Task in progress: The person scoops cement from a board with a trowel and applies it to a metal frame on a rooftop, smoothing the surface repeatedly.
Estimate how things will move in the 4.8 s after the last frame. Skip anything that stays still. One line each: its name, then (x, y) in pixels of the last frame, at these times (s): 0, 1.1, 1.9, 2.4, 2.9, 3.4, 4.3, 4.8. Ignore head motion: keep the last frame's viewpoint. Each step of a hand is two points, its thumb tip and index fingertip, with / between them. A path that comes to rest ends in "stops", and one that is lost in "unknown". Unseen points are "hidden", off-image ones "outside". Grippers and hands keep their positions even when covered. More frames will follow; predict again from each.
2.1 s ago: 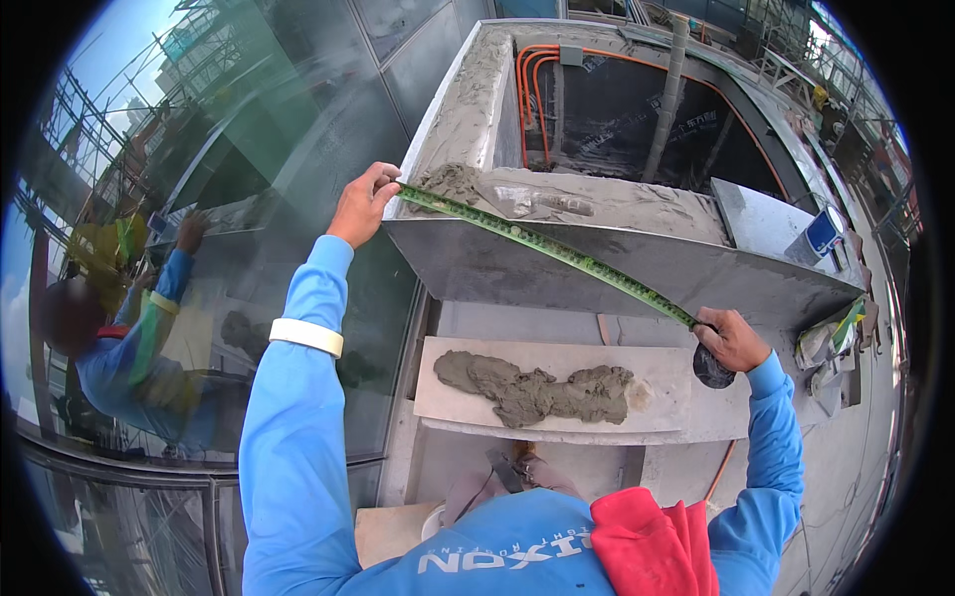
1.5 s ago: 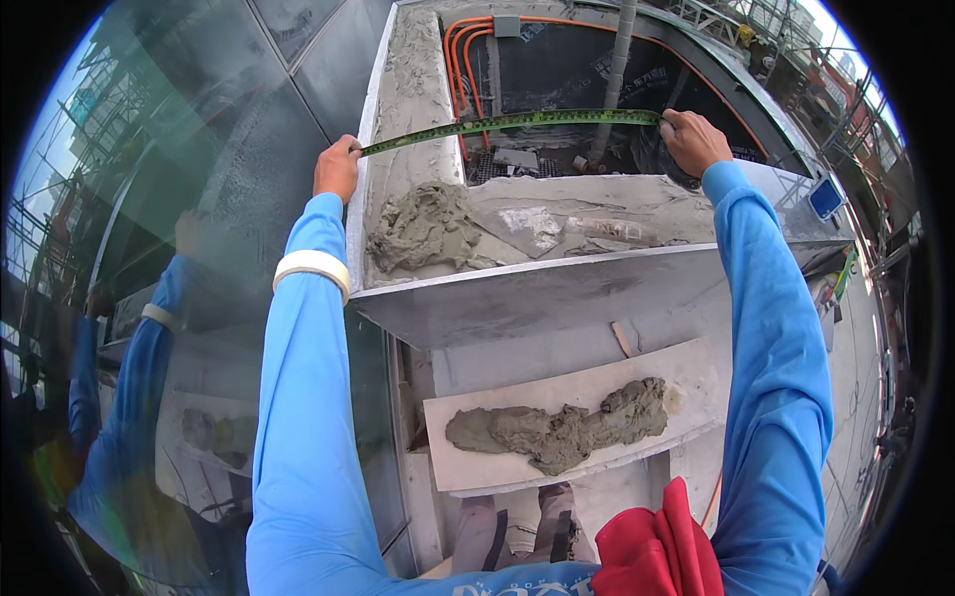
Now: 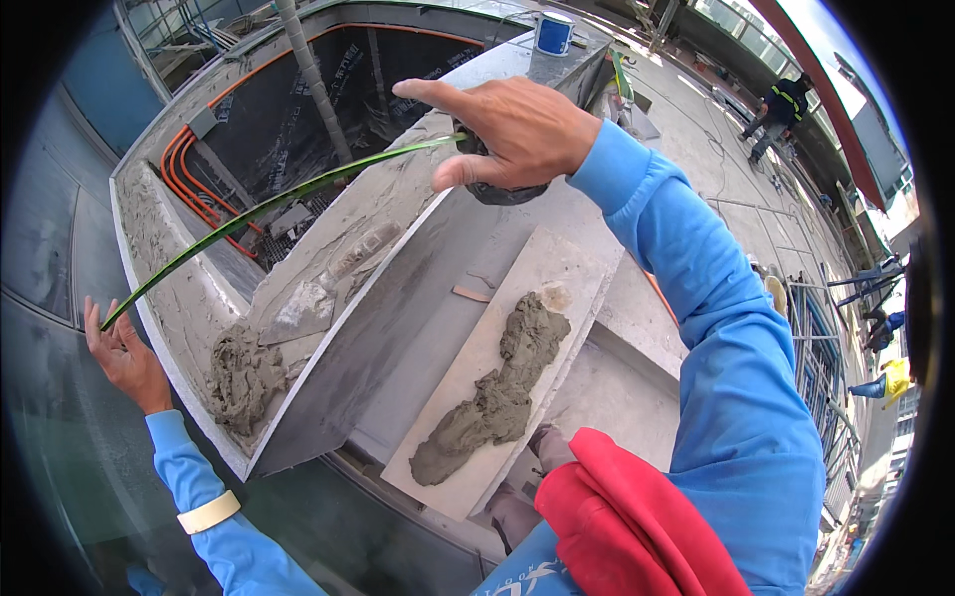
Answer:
black tape measure with green tape: (500, 174) (523, 75) stops
metal trowel: (328, 286) (328, 286) (223, 354) (241, 418) (228, 409) (235, 417) (224, 399) (230, 374)
left hand: (117, 317)/(95, 305) (511, 507)/(497, 510) (282, 496)/(264, 490) (543, 553)/(539, 560) (447, 532)/(442, 531) (501, 556)/(502, 558) (491, 550)/(492, 551) (472, 545)/(473, 544)
right hand: (439, 192)/(417, 94) (375, 231)/(355, 209) (266, 320)/(253, 299) (293, 404)/(288, 390) (288, 393)/(275, 376) (294, 390)/(271, 380) (276, 375)/(258, 359) (297, 363)/(274, 344)

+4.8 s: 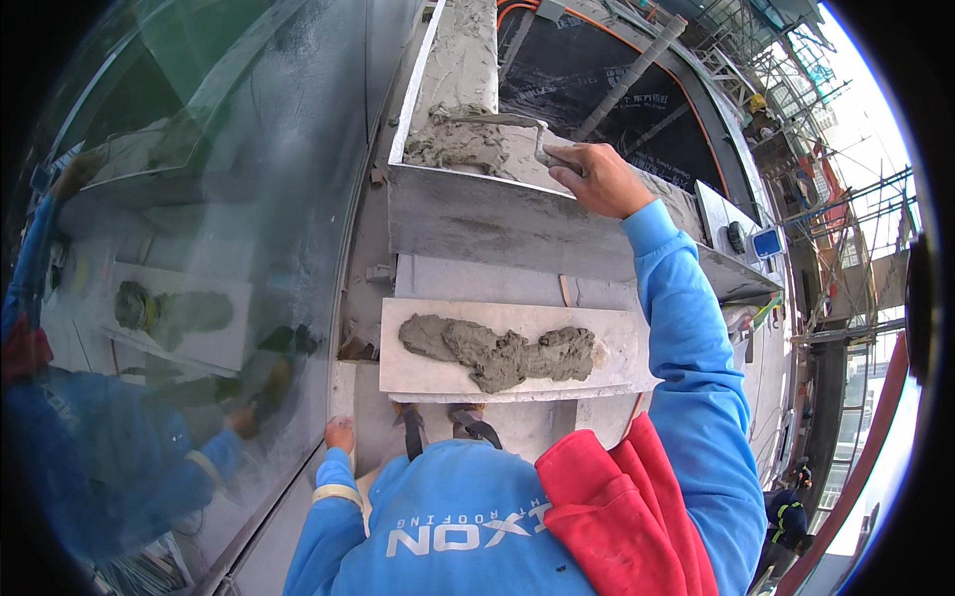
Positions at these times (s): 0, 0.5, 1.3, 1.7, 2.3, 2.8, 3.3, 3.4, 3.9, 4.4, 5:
metal trowel: (525, 127) (554, 150) (634, 239) (590, 390) (570, 370) (566, 351) (568, 377) (582, 372) (586, 356) (579, 326) (578, 374)
left hand: (349, 419)/(348, 419) (349, 424)/(349, 424) (354, 442)/(355, 442) (335, 408)/(332, 405) (373, 396)/(368, 391) (366, 413)/(362, 409) (386, 403)/(379, 398) (377, 411)/(370, 407) (388, 412)/(382, 409) (372, 444)/(365, 441) (398, 416)/(390, 412)
right hand: (554, 174)/(548, 153) (593, 180)/(587, 161) (649, 283)/(641, 291) (588, 399)/(580, 410) (576, 381)/(564, 392) (564, 362)/(557, 382) (581, 390)/(573, 400) (587, 390)/(588, 391) (596, 379)/(599, 372) (593, 339)/(592, 340) (586, 404)/(587, 386)

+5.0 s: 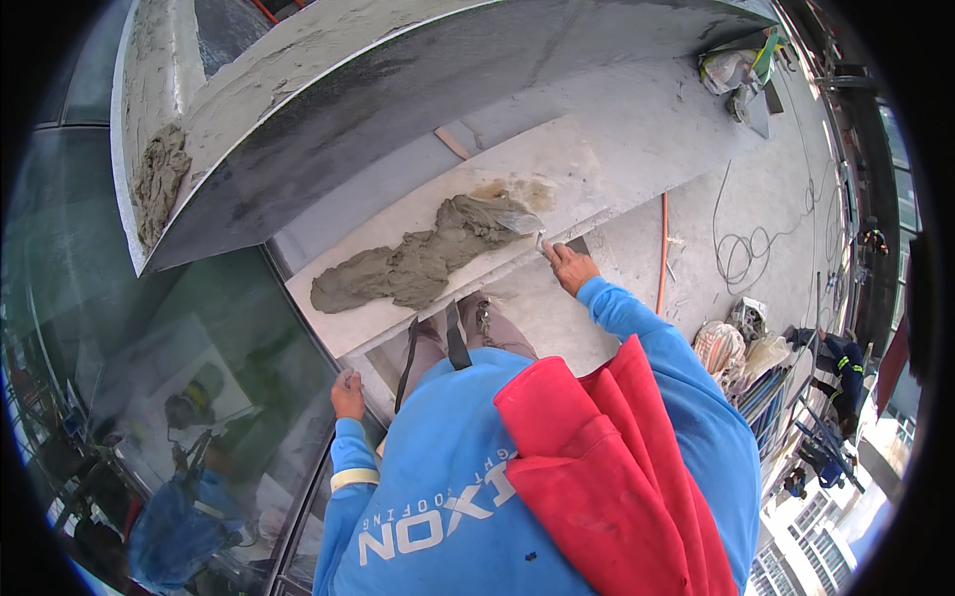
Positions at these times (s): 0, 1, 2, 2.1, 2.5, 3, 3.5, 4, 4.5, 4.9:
metal trowel: (528, 228) (500, 233) (475, 218) (386, 200) (85, 109) (80, 126) (127, 159) (123, 157) (134, 190) (122, 153)
right hand: (551, 263)/(541, 241) (509, 246)/(513, 264) (522, 252)/(504, 264) (443, 243)/(417, 242) (92, 160)/(104, 124) (108, 164)/(111, 126) (160, 161)/(155, 148) (154, 157)/(150, 144) (173, 203)/(159, 185) (156, 165)/(146, 143)

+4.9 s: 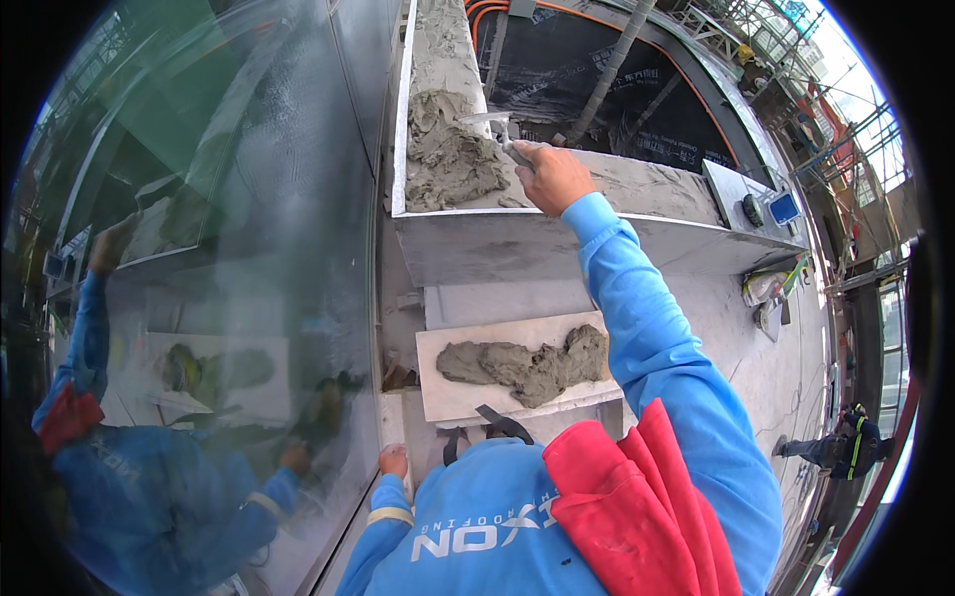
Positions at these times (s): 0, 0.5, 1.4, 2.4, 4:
metal trowel: (494, 125) (463, 165) (618, 316) (598, 360) (477, 70)
left hand: (402, 447)/(403, 445) (406, 451)/(406, 452) (386, 423)/(381, 419) (424, 422)/(416, 416) (418, 502)/(409, 506)
right hand: (526, 168)/(516, 142) (505, 215)/(489, 187) (624, 343)/(630, 342) (602, 373)/(611, 376) (475, 107)/(485, 89)

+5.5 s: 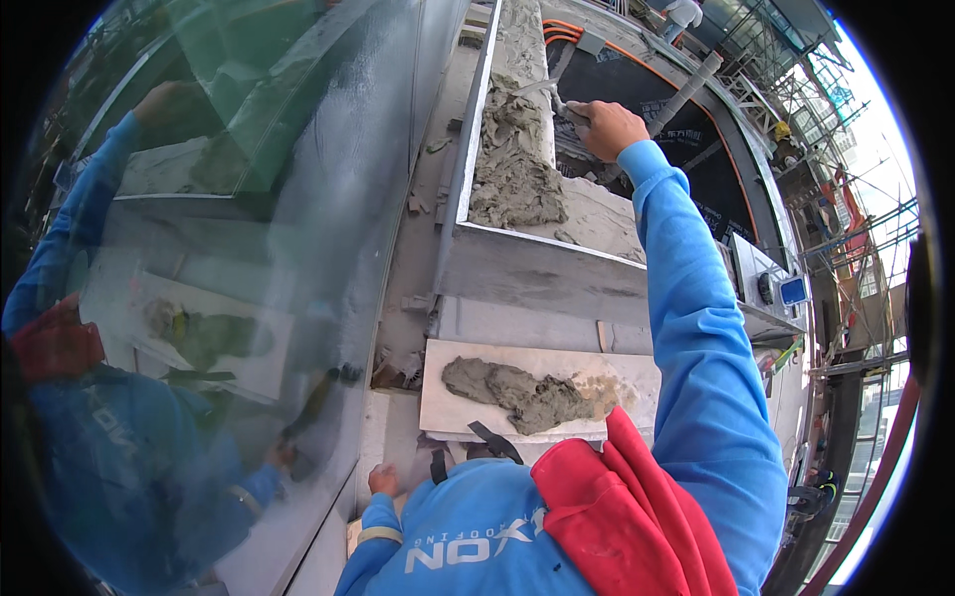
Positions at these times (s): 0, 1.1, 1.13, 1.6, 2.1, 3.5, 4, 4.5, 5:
metal trowel: (543, 89) (545, 121) (541, 126) (531, 119) (536, 151) (558, 189) (533, 129) (507, 187) (537, 199)
left hand: (393, 467)/(392, 465) (385, 459)/(385, 459) (385, 460)/(385, 460) (385, 462)/(386, 462) (390, 466)/(391, 466) (389, 455)/(388, 455) (392, 454)/(392, 454) (402, 463)/(400, 464) (392, 445)/(391, 444)
right hand: (585, 128)/(571, 111) (566, 155)/(561, 138) (564, 163)/(559, 147) (559, 151)/(554, 137) (575, 186)/(561, 166) (586, 249)/(577, 216) (565, 171)/(553, 149) (557, 229)/(541, 212) (586, 244)/(566, 216)

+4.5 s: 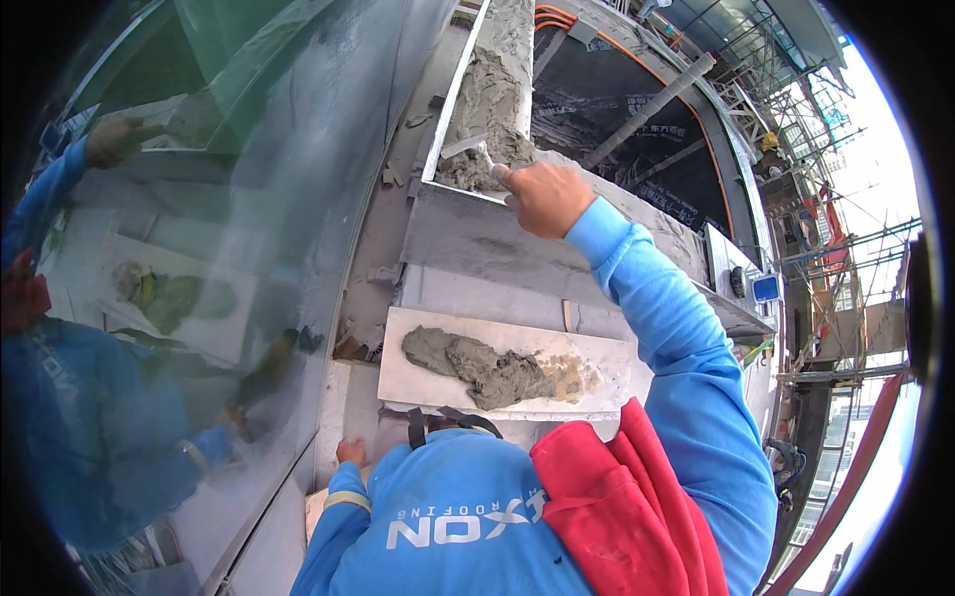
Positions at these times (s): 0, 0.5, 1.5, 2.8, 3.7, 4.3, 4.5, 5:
metal trowel: (476, 149) (505, 161) (528, 170) (634, 179) (527, 404) (547, 395) (593, 346) (674, 72)
left hand: (360, 435)/(358, 436) (350, 415)/(350, 415) (361, 431)/(360, 431) (351, 422)/(351, 423) (360, 396)/(355, 392) (358, 383)/(354, 380) (372, 278)/(368, 269) (439, 119)/(429, 129)
right hand: (524, 193)/(509, 176) (552, 207)/(534, 180) (595, 162)/(554, 153) (677, 229)/(659, 199) (515, 427)/(519, 433) (553, 431)/(554, 435) (596, 398)/(590, 398) (676, 106)/(649, 91)

